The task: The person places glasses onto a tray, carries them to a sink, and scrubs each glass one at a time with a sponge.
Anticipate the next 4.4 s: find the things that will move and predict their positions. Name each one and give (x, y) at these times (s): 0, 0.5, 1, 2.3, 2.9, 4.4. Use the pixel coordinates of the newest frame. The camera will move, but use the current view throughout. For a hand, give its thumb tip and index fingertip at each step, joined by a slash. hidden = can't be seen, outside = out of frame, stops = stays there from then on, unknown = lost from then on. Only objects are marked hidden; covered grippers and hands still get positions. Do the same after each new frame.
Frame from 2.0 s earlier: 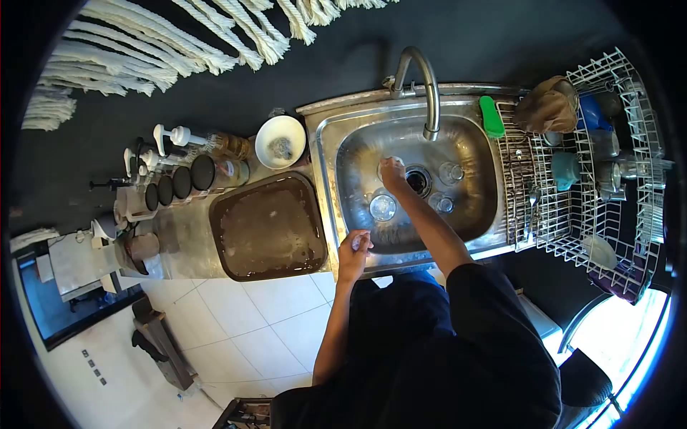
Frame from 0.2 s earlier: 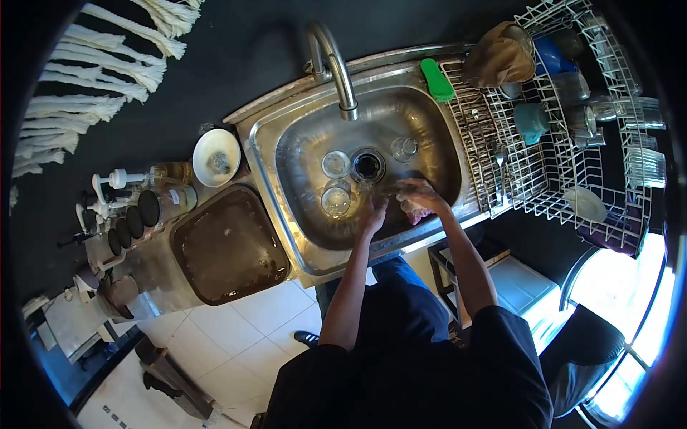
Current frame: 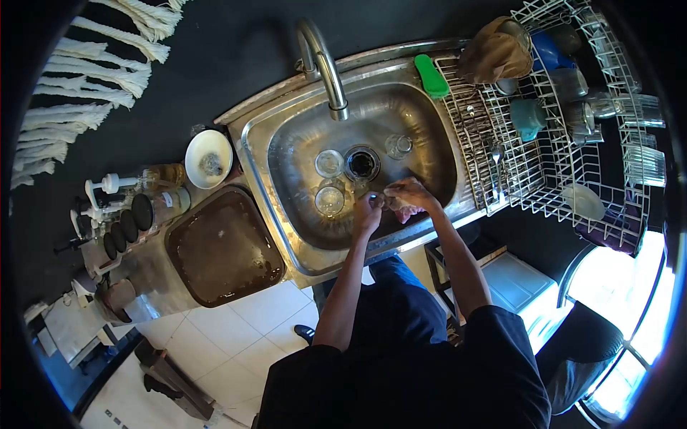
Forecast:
pink soapy sponge: (405, 211) (378, 185) (372, 192) (369, 187) (363, 190) (405, 163)
small clear drinking glass: (381, 201) (366, 193) (369, 199) (368, 199) (360, 198) (366, 196)
left hand: (383, 196)/(380, 197) (376, 205)/(375, 202) (376, 222)/(363, 201) (377, 234)/(363, 205) (370, 226)/(354, 204) (375, 222)/(362, 198)
right hand: (388, 193)/(388, 190) (384, 188)/(387, 175) (373, 201)/(370, 192) (365, 202)/(363, 189) (360, 206)/(357, 189) (390, 148)/(403, 138)

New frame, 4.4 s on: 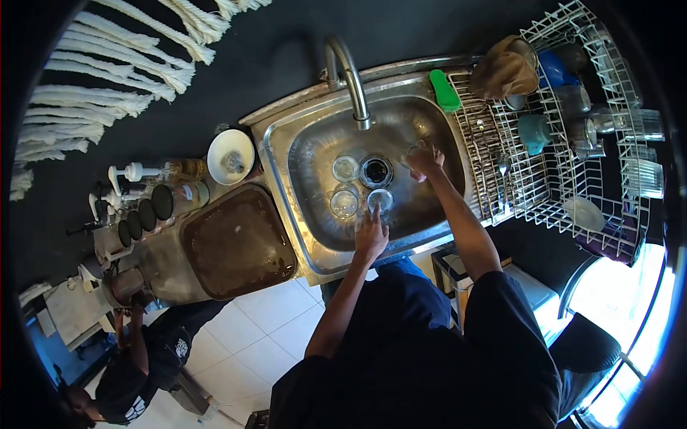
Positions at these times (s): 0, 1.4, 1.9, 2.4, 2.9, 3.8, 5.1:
pink soapy sponge: (416, 172) (401, 204) (399, 220) (417, 193) (406, 238) (373, 224) (433, 223)
clear faceted drinking glass: (346, 168) (360, 167) (390, 172) (391, 227) (387, 242) (370, 218) (394, 222)
left hand: (386, 227)/(375, 202) (372, 169)/(366, 152) (359, 161)/(361, 142) (394, 192)/(399, 184) (422, 245)/(391, 162) (335, 204)/(353, 197) (396, 221)/(388, 195)
right hand: (404, 157)/(416, 148) (401, 177)/(400, 171) (410, 185)/(413, 171) (426, 170)/(428, 166) (411, 267)/(408, 223) (373, 248)/(369, 223) (414, 214)/(406, 213)

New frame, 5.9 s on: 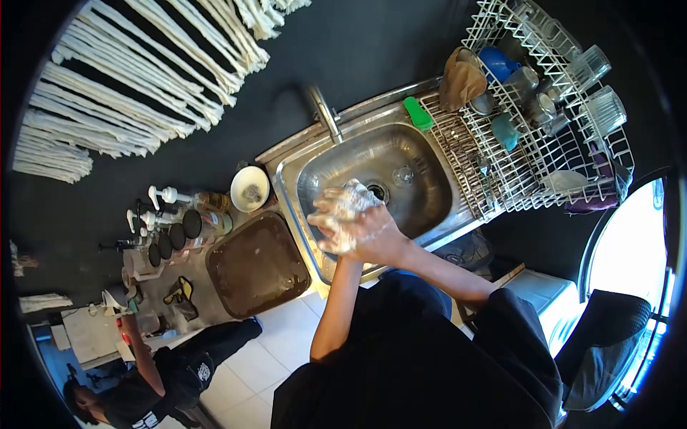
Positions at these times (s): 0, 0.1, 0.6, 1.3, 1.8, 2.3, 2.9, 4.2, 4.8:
pink soapy sponge: (346, 214) (353, 204) (336, 229) (388, 222) (379, 222) (365, 225) (386, 213) (376, 205) (366, 207)
clear faceted drinking glass: (343, 218) (345, 207) (345, 224) (349, 210) (351, 215) (348, 218) (361, 206) (364, 212) (348, 208)
left hand: (320, 203)/(343, 185) (319, 207)/(343, 186) (324, 215)/(333, 201) (320, 196)/(323, 179) (351, 212)/(344, 183) (327, 210)/(342, 186) (360, 203)/(347, 184) (374, 236)/(357, 187) (317, 201)/(349, 178)
right hand: (335, 221)/(331, 197) (338, 220)/(332, 200) (343, 235)/(338, 208) (360, 228)/(365, 214) (364, 226)/(363, 202) (372, 216)/(355, 202) (368, 224)/(363, 200) (376, 213)/(362, 203) (341, 221)/(359, 205)

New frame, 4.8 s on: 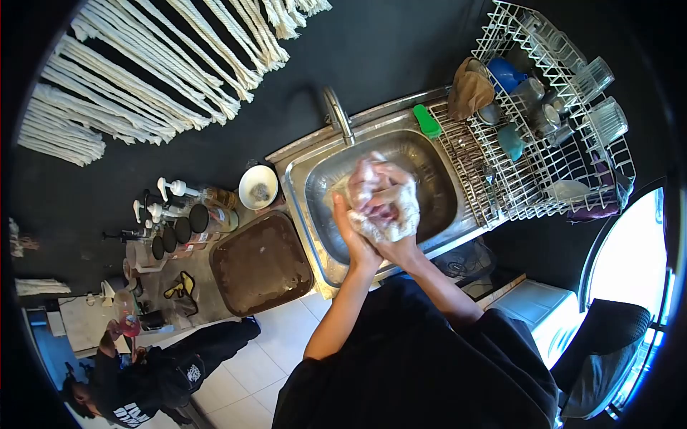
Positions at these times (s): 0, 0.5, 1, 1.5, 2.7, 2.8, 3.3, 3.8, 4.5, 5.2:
pink soapy sponge: (378, 204) (393, 197) (359, 219) (356, 218) (359, 222) (358, 224) (366, 227) (379, 227) (391, 225) (386, 228)
clear faceted drinking glass: (360, 206) (338, 207) (363, 216) (346, 215) (334, 217) (335, 220) (347, 220) (360, 221) (374, 216) (368, 220)
left hand: (329, 197)/(361, 177) (324, 208)/(328, 179) (337, 225)/(333, 199) (321, 202)/(318, 189) (300, 194)/(312, 191) (296, 196)/(310, 190) (321, 207)/(331, 188) (346, 197)/(337, 181) (366, 196)/(351, 179) (355, 185)/(349, 175)
right hand: (354, 216)/(372, 201) (369, 195)/(383, 175) (386, 248)/(375, 209) (352, 221)/(340, 203) (356, 228)/(348, 209) (363, 222)/(353, 205) (344, 248)/(340, 219) (359, 242)/(349, 224) (366, 239)/(360, 220) (362, 244)/(356, 222)

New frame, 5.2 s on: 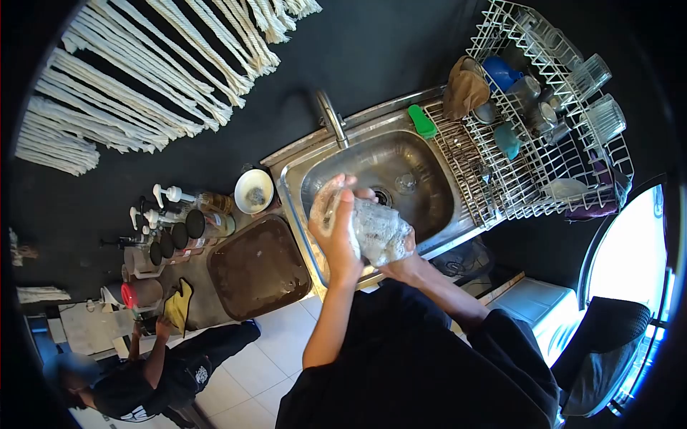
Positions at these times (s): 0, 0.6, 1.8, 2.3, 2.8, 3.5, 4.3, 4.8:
pink soapy sponge: (381, 233) (370, 221) (382, 227) (358, 219) (376, 219) (362, 219) (363, 187) (361, 213)
clear faceted drinking glass: (362, 226) (352, 218) (360, 217) (336, 214) (362, 222) (342, 222) (353, 217) (338, 230)
left hand: (347, 191)/(342, 181) (329, 194)/(344, 188) (365, 212)/(341, 183) (312, 185)/(315, 185) (385, 255)/(382, 212) (300, 213)/(330, 192) (373, 226)/(360, 211) (339, 222)/(333, 224)
right hand: (357, 249)/(351, 227) (369, 225)/(361, 208) (352, 245)/(345, 224) (383, 210)/(361, 204) (369, 238)/(354, 221) (340, 225)/(348, 207) (374, 174)/(364, 176) (355, 221)/(361, 209)

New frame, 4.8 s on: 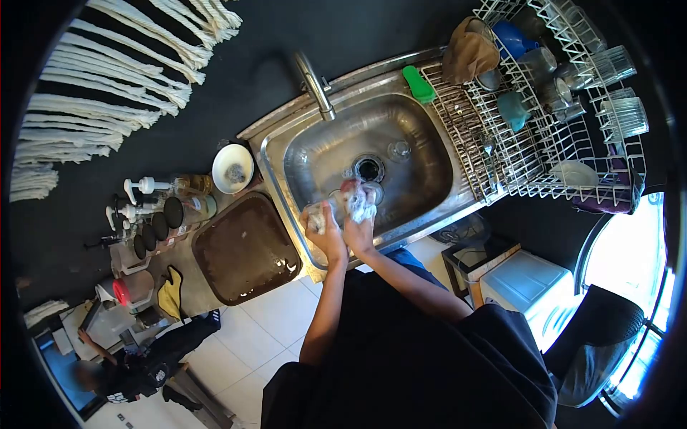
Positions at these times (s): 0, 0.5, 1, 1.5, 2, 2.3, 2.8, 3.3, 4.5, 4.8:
pink soapy sponge: (352, 192) (346, 192) (357, 204) (357, 228) (362, 236) (361, 229) (409, 228) (394, 228) (389, 209) (353, 189)
clear faceted drinking glass: (326, 212) (334, 207) (339, 208) (345, 199) (343, 211) (339, 206) (323, 163) (321, 160) (319, 169) (319, 169)
clear round drinking glass: hidden hidden hidden hidden hidden hidden (340, 199) (340, 199) (354, 196) (340, 184)
left hand: (327, 203)/(320, 205) (332, 201)/(324, 198) (325, 193)/(326, 194) (336, 190)/(335, 186) (349, 227)/(347, 207) (347, 216)/(344, 199) (335, 168)/(320, 157) (334, 164)/(319, 153) (337, 178)/(341, 174) (314, 167)/(326, 164)
right hand: (345, 201)/(352, 187) (352, 191)/(345, 189) (346, 215)/(340, 202) (350, 208)/(358, 187) (347, 218)/(342, 200) (356, 208)/(353, 199) (412, 203)/(408, 204) (398, 204)/(396, 204) (377, 190)/(382, 175) (359, 182)/(370, 175)

